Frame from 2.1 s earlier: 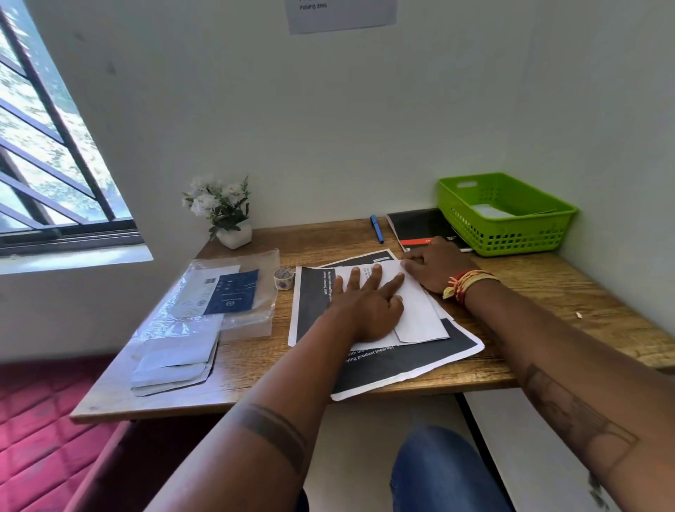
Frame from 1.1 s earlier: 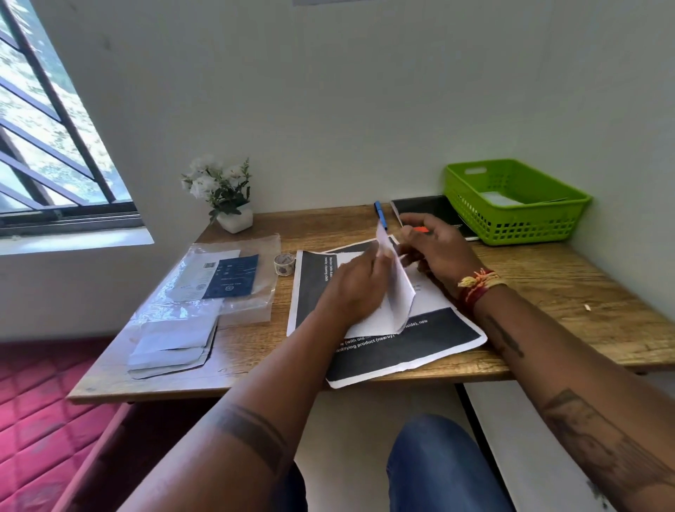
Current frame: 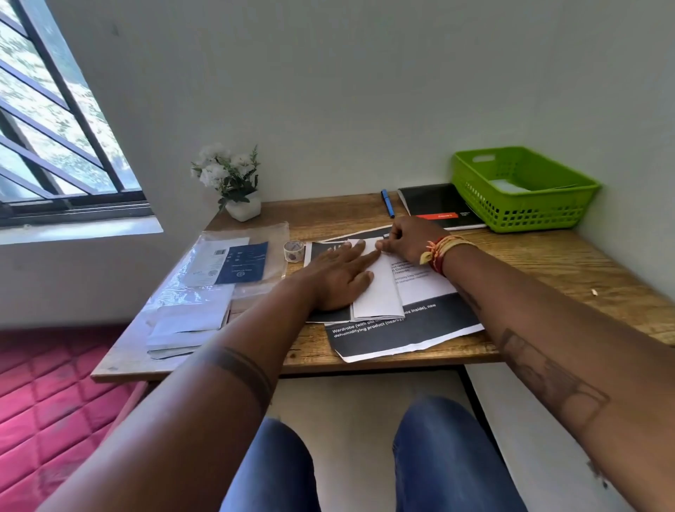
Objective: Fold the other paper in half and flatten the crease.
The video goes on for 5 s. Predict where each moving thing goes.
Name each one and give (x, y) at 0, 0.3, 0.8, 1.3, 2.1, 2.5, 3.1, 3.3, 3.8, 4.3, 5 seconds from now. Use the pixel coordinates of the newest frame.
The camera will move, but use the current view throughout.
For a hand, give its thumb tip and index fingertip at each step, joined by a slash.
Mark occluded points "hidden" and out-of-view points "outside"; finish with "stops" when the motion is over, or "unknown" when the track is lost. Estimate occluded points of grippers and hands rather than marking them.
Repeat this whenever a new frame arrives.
folded printed paper: (371, 287) (372, 285) (371, 287) (374, 286) (372, 286) (373, 286) (372, 279) (370, 276) (365, 279) (357, 284) (361, 284)
left hand: (369, 270)/(376, 246) (372, 270)/(376, 246) (371, 271)/(376, 247) (371, 271)/(376, 247) (371, 271)/(373, 245) (372, 271)/(373, 245) (367, 266)/(360, 242) (358, 259)/(355, 260) (363, 222)/(369, 244) (345, 260)/(344, 236) (345, 268)/(362, 248)
right hand: (374, 243)/(391, 244) (378, 265)/(396, 252) (395, 313)/(403, 278) (401, 248)/(381, 242) (390, 298)/(391, 249) (378, 263)/(386, 242) (370, 228)/(379, 232) (368, 248)/(378, 248) (367, 237)/(364, 240) (362, 272)/(362, 265) (374, 291)/(384, 272)

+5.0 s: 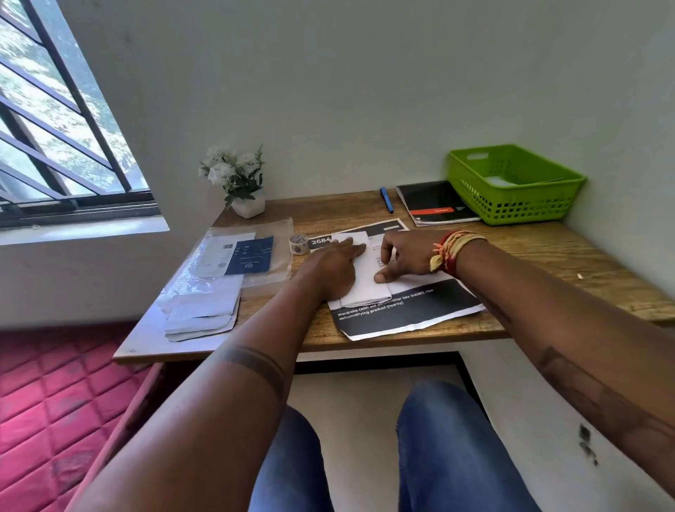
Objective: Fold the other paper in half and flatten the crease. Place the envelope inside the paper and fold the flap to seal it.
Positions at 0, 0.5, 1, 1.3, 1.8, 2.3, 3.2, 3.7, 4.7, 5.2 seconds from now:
white envelope: (202, 305) (202, 305) (202, 305) (202, 305) (202, 305) (202, 305) (191, 307) (175, 308) (233, 238) (289, 280)
left hand: (348, 258)/(363, 240) (349, 258)/(364, 238) (348, 258)/(362, 239) (349, 258)/(361, 238) (349, 257)/(360, 238) (346, 253)/(356, 241) (146, 335)/(172, 300) (146, 343)/(144, 296) (286, 255)/(247, 168) (344, 271)/(325, 229)
right hand: (375, 278)/(384, 262) (383, 272)/(372, 259) (385, 244)/(364, 232) (361, 236)/(369, 244) (376, 281)/(379, 242) (378, 279)/(373, 258) (204, 340)/(203, 301) (182, 315)/(187, 310) (302, 202)/(298, 197) (359, 212)/(357, 229)

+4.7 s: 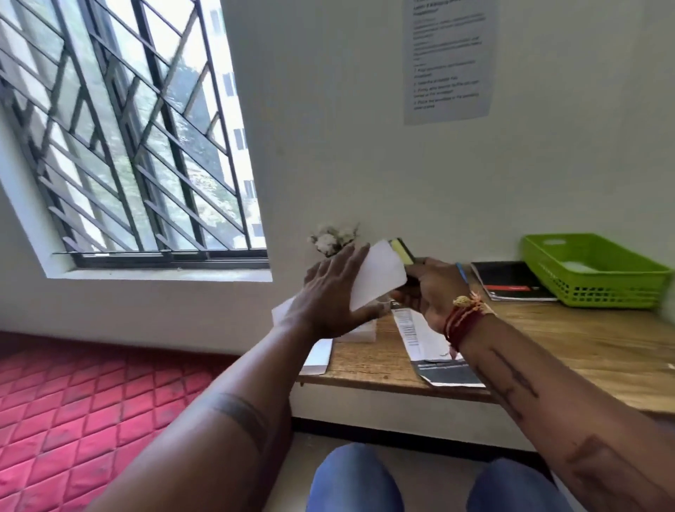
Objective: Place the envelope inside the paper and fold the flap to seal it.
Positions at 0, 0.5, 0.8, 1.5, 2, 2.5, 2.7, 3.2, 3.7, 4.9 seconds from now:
folded printed paper: (435, 338) (435, 338) (443, 336) (439, 333) (436, 341) (435, 341) (438, 336) (445, 319) (451, 291) (428, 302)
white envelope: (343, 290) (373, 333) (370, 334) (374, 335) (375, 334) (371, 333) (373, 332) (373, 332) (374, 332) (365, 337)
left hand: (385, 306)/(363, 242) (424, 329)/(408, 292) (426, 330)/(412, 300) (429, 333)/(418, 298) (428, 330)/(414, 294) (429, 329)/(416, 295) (430, 330)/(416, 294) (431, 328)/(415, 294) stops
right hand: (399, 269)/(396, 265) (439, 281)/(436, 295) (425, 304)/(429, 295) (455, 283)/(451, 278) (443, 306)/(444, 303) (440, 309)/(446, 309) (449, 296)/(456, 302) (454, 307)/(462, 264) (463, 297)/(454, 290) (445, 290)/(445, 294)

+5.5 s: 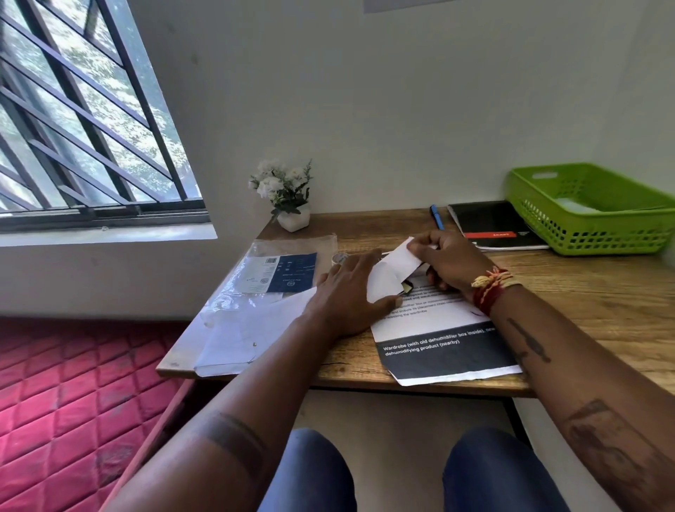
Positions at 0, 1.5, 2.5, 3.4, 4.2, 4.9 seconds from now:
white envelope: (322, 306) (336, 301) (333, 305) (329, 306) (347, 304) (377, 267)
left hand: (400, 298)/(379, 249) (413, 295)/(397, 241) (395, 278)/(398, 276) (394, 273)/(391, 264) (404, 270)/(376, 269) (427, 200)/(412, 191)
right hand: (411, 245)/(410, 248) (407, 271)/(407, 263) (411, 259)/(413, 269) (410, 293)/(430, 287) (402, 289)/(427, 293) (439, 243)/(438, 245)

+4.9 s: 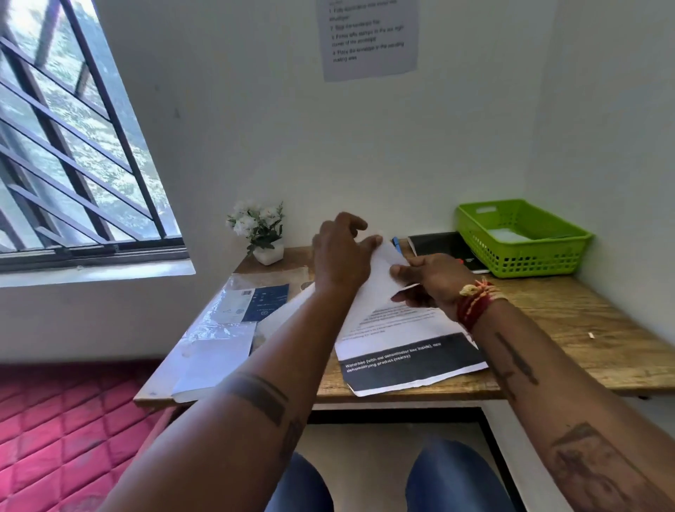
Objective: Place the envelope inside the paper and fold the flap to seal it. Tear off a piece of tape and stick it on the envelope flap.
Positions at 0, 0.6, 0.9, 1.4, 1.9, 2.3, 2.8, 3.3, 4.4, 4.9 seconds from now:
white envelope: (335, 293) (419, 254) (402, 314) (414, 317) (396, 323) (388, 323) (387, 317) stops
small patterned tape roll: (308, 290) (308, 290) (308, 290) (308, 290) (308, 290) (308, 290) (323, 285) (379, 263) (376, 260) (370, 263)
left hand: (377, 235)/(365, 228) (370, 251)/(373, 256) (341, 310)/(336, 317) (375, 319)/(369, 300) (377, 321)/(367, 296) (367, 313)/(359, 302) (319, 286)/(322, 279) (378, 269)/(384, 269) (377, 264)/(385, 263) (362, 263)/(372, 268)
right hand: (389, 271)/(390, 272) (382, 293)/(379, 243) (362, 353)/(363, 312) (375, 318)/(372, 305) (414, 313)/(426, 290) (414, 307)/(423, 290) (357, 279)/(353, 269) (382, 267)/(379, 254) (378, 262)/(375, 249) (379, 262)/(373, 253)

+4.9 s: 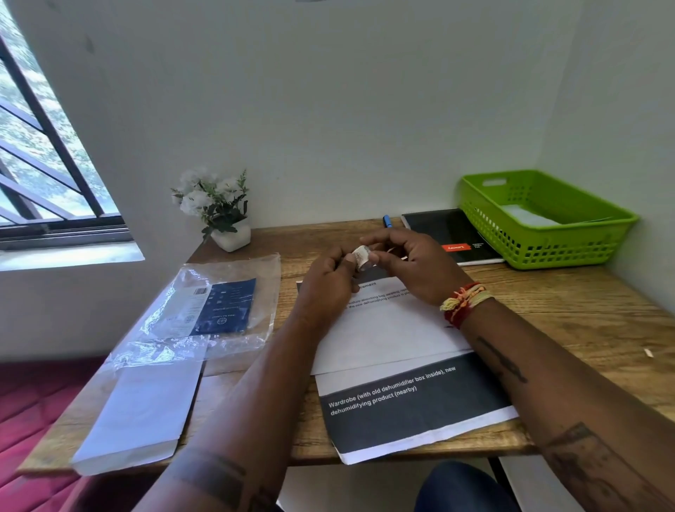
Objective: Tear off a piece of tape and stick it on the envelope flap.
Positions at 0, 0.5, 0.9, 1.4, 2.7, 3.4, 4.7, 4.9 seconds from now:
small patterned tape roll: (361, 257) (362, 262) (365, 264) (369, 274) (366, 262) (343, 256) (321, 256) (321, 256)
left hand: (350, 255)/(362, 261) (350, 255)/(364, 263) (354, 257)/(367, 266) (360, 263)/(367, 278) (356, 241)/(368, 263) (335, 251)/(340, 248) (372, 262)/(363, 270) (375, 255)/(364, 260)
right hand: (372, 255)/(363, 242) (371, 264)/(360, 251) (373, 260)/(364, 252) (378, 264)/(376, 261) (379, 248)/(373, 248) (376, 243)/(373, 241) (378, 254)/(370, 243) (372, 257)/(372, 246)

